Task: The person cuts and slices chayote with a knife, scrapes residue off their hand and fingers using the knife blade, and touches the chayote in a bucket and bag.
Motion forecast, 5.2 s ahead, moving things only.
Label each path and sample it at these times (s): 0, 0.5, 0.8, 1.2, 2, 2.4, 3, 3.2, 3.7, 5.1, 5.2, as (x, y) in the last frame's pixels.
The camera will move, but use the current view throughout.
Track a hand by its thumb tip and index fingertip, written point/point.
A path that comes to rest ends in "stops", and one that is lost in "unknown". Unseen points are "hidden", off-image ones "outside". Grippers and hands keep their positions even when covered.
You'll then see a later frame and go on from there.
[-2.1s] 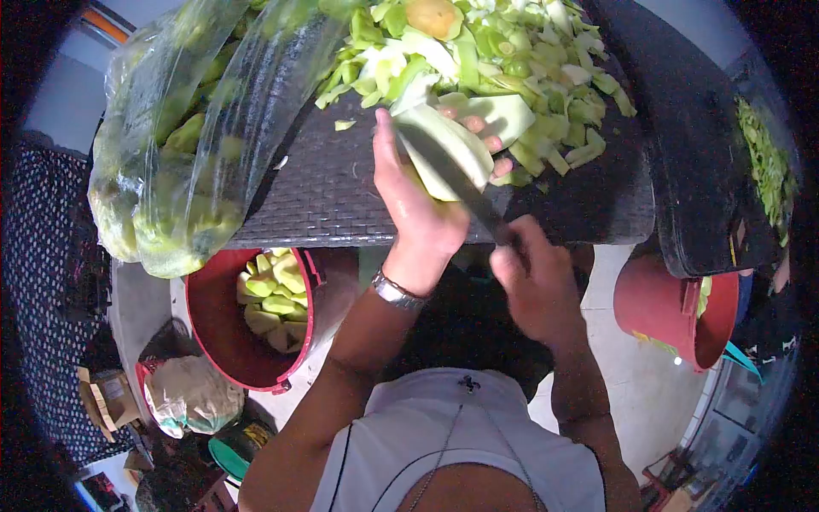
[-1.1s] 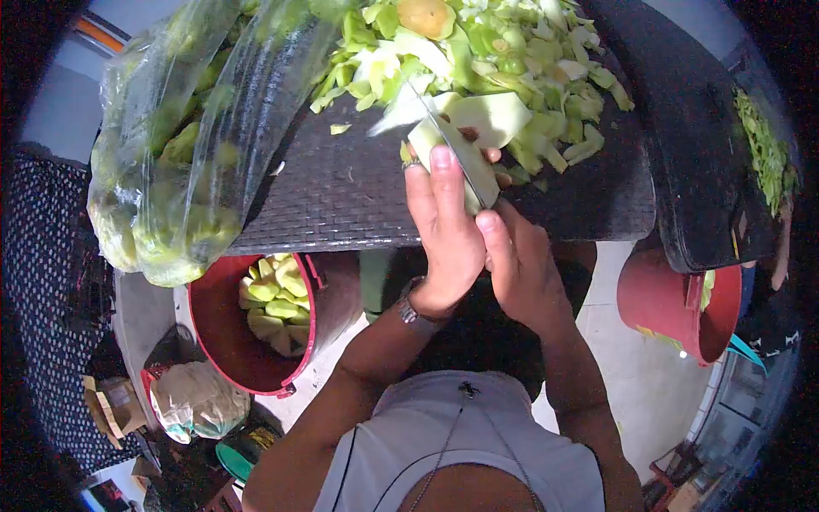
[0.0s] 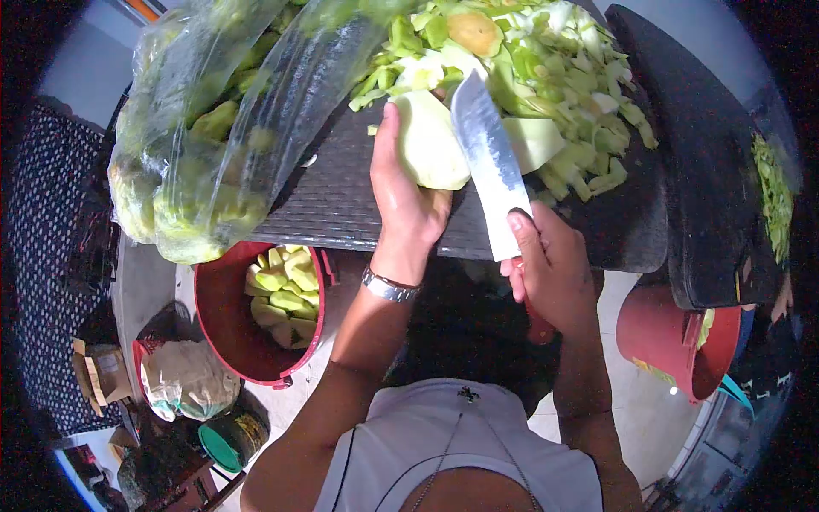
large knife with red handle: (499, 186) (491, 194) (483, 198) (483, 203) (498, 109) (547, 75) (502, 218) (500, 218) (499, 224) (534, 108) (553, 89)
peeled chayote half: (429, 141) (459, 160) (454, 158) (459, 157) (458, 157) (443, 150) (439, 146) (451, 152) (473, 166) (433, 140) (429, 139)
left hand: (383, 105)/(427, 94) (418, 124)/(468, 127) (417, 119)/(458, 125) (417, 119)/(460, 126) (424, 113)/(461, 108) (403, 109)/(453, 112) (400, 106)/(443, 104) (416, 112)/(459, 111) (452, 122)/(484, 136) (388, 104)/(426, 94) (378, 101)/(419, 90)
right hand: (513, 217)/(509, 237) (496, 221)/(489, 233) (493, 205)/(478, 233) (494, 207)/(485, 243) (485, 172)/(518, 148) (527, 101)/(553, 94) (513, 251)/(513, 262) (505, 251)/(500, 258) (503, 252)/(488, 258) (553, 175)/(564, 162) (568, 154)/(567, 133)

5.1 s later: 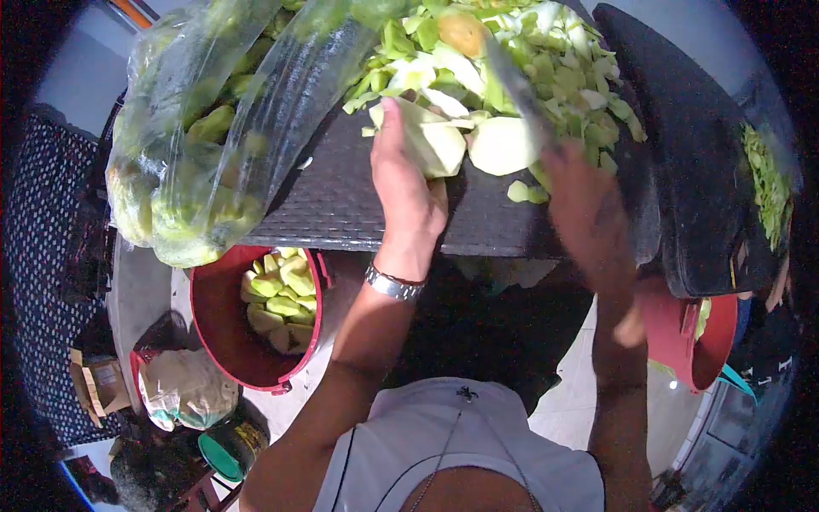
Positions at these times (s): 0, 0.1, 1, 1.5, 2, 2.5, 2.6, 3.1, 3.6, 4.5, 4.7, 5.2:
large knife with red handle: (525, 105) (542, 86) (476, 137) (487, 198) (498, 206) (492, 187) (491, 188) (491, 186) (506, 180) (535, 73) (546, 68) (476, 254)
peeled chayote half: (427, 138) (423, 137) (426, 139) (413, 146) (431, 150) (448, 168) (453, 176) (465, 187) (469, 179) (396, 193) (340, 234) (383, 193)
left hand: (383, 103)/(419, 94) (373, 101)/(412, 91) (381, 102)/(415, 93) (369, 110)/(407, 98) (392, 110)/(425, 108) (411, 131)/(446, 132) (417, 142)/(450, 141) (444, 163)/(466, 169) (453, 139)/(472, 151) (344, 151)/(420, 151) (294, 194)/(360, 192) (348, 146)/(398, 151)
right hand: (545, 169)/(555, 156) (559, 148)/(557, 127) (510, 185)/(518, 174) (506, 237)/(509, 242) (502, 252)/(508, 241) (498, 210)/(482, 220) (498, 204)/(479, 219) (495, 200)/(485, 217) (519, 182)/(498, 223) (533, 120)/(544, 89) (548, 92)/(564, 80) (501, 302)/(503, 280)

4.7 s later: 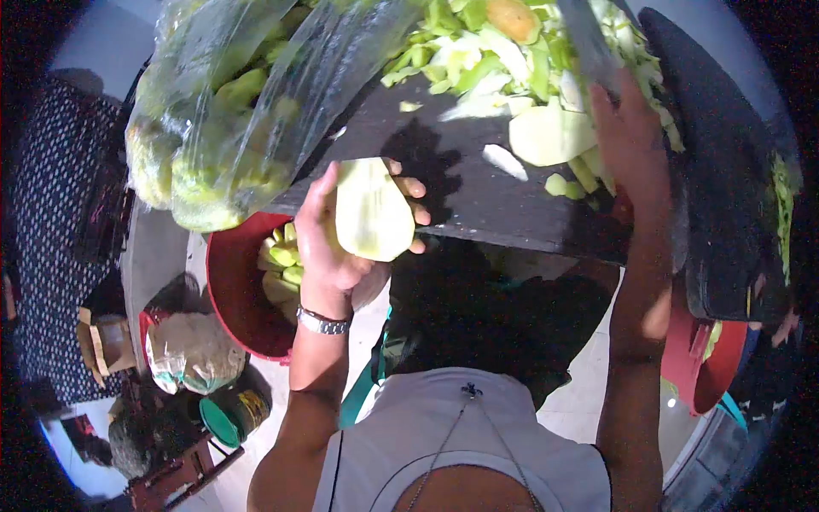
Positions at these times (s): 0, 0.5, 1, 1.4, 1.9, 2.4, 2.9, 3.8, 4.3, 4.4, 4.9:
large knife with red handle: (595, 64) (508, 244) (509, 243) (510, 252) (509, 248) (519, 240) (516, 242) (560, 90) (668, 154) (681, 178) (568, 152)
peeled chayote half: (372, 209) (422, 170) (448, 167) (463, 172) (466, 171) (474, 162) (458, 112) hidden hidden hidden hidden
peeled chayote half: (550, 134) (550, 134) (550, 134) (550, 134) (550, 134) (550, 134) (550, 134) (550, 134) (576, 142) (584, 165) (533, 105)
left hand: (327, 162)/(398, 167) (389, 118)/(441, 128) (430, 116)/(470, 133) (443, 120)/(489, 141) (453, 119)/(498, 142) (451, 109)/(498, 128) (482, 99)/(465, 125) (305, 232)/(282, 221) (558, 164)/(554, 125) (563, 175)/(562, 141) (515, 71)/(546, 70)
right hand: (595, 88)/(611, 79) (528, 296)/(532, 274) (520, 279)/(523, 279) (514, 282)/(510, 281) (522, 274)/(509, 284) (530, 270)/(523, 278) (526, 264)/(516, 288) (567, 123)/(603, 100) (647, 178)/(646, 188) (660, 195)/(651, 204) (587, 196)/(614, 179)

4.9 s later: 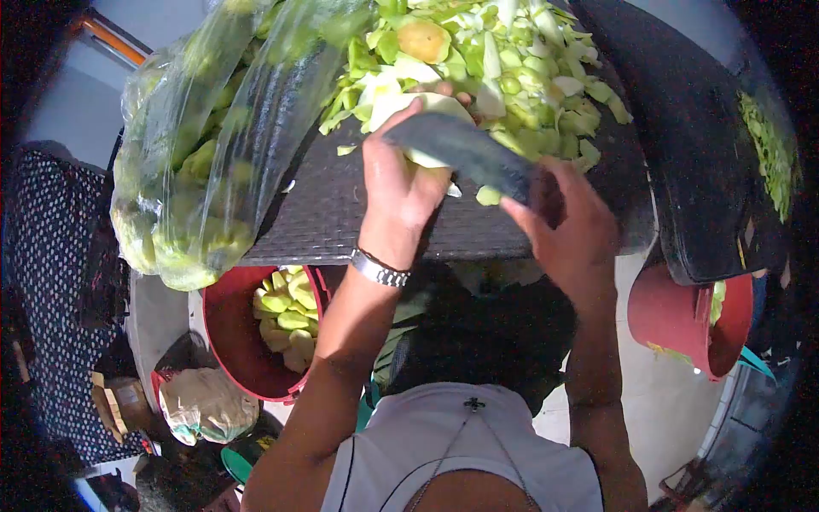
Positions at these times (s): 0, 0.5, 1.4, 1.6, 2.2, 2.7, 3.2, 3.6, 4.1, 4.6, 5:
large knife with red handle: (484, 159) (416, 185) (483, 180) (491, 169) (485, 205) (480, 202) (430, 209) (436, 203) (459, 159) (495, 131) (514, 152)
peeled chayote half: (433, 125) (444, 143) (413, 135) (415, 139) (423, 149) (436, 162) (384, 152) (410, 172) (407, 163) (337, 192) (264, 335)
left hand: (409, 99)/(443, 87) (402, 116)/(429, 110) (364, 102)/(409, 83) (367, 109)/(402, 94) (388, 106)/(428, 101) (401, 125)/(456, 129) (324, 138)/(389, 112) (349, 159)/(411, 134) (365, 140)/(399, 125) (314, 173)/(369, 157) (253, 317)/(245, 309)
right hand: (512, 197)/(540, 172) (445, 215)/(497, 190) (514, 172)/(467, 235) (499, 192)/(491, 194) (491, 239)/(492, 236) (486, 222)/(474, 229) (479, 270)/(468, 224) (474, 264)/(471, 221) (467, 215)/(467, 205) (511, 182)/(508, 185) (510, 187)/(509, 194)

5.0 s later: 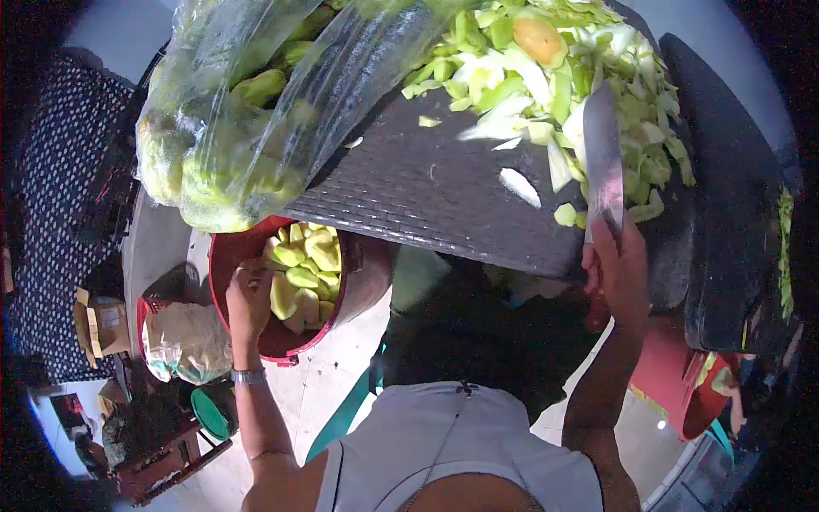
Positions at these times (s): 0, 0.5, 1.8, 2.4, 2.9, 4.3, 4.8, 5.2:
large knife with red handle: (605, 186) (615, 185) (625, 183) (622, 183) (622, 191) (619, 195) (618, 195) (612, 198)
left hand: (272, 272)/(264, 262) (346, 270)/(340, 273) (348, 278)/(344, 275) (335, 251)/(325, 248) (442, 177)/(424, 114) (457, 131)/(405, 82) (436, 123)/(396, 68) (455, 108)/(413, 64)
right hand: (594, 217)/(587, 222) (599, 218)/(597, 224) (605, 213)/(602, 220) (604, 208)/(599, 217) (600, 218)/(598, 217) (590, 225)/(599, 211) (586, 219)/(598, 204) (579, 228)/(596, 211)

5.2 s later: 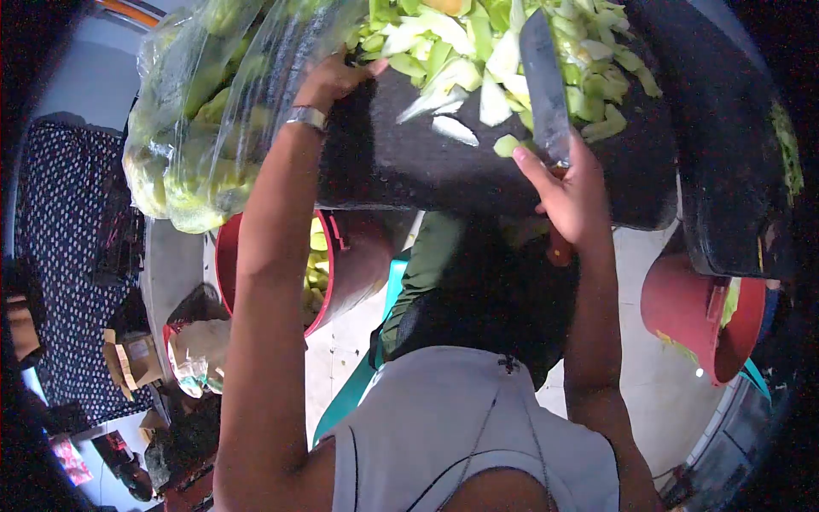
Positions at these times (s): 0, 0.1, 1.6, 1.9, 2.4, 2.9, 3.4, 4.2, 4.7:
large knife with red handle: (549, 115) (548, 113) (491, 109) (455, 118) (457, 128) (472, 115) (472, 137) (508, 134) (496, 138)
left hand: (386, 77)/(349, 50) (367, 94)/(340, 50) (319, 30)/outside (324, 43)/outside (336, 58)/outside (355, 53)/outside (404, 41)/outside (468, 51)/outside (454, 62)/outside
right hand: (517, 152)/(539, 134) (517, 148)/(538, 132) (510, 158)/(506, 168) (474, 157)/(459, 174) (478, 155)/(471, 193) (493, 143)/(479, 185) (493, 160)/(470, 201) (528, 160)/(504, 203) (515, 158)/(490, 198)

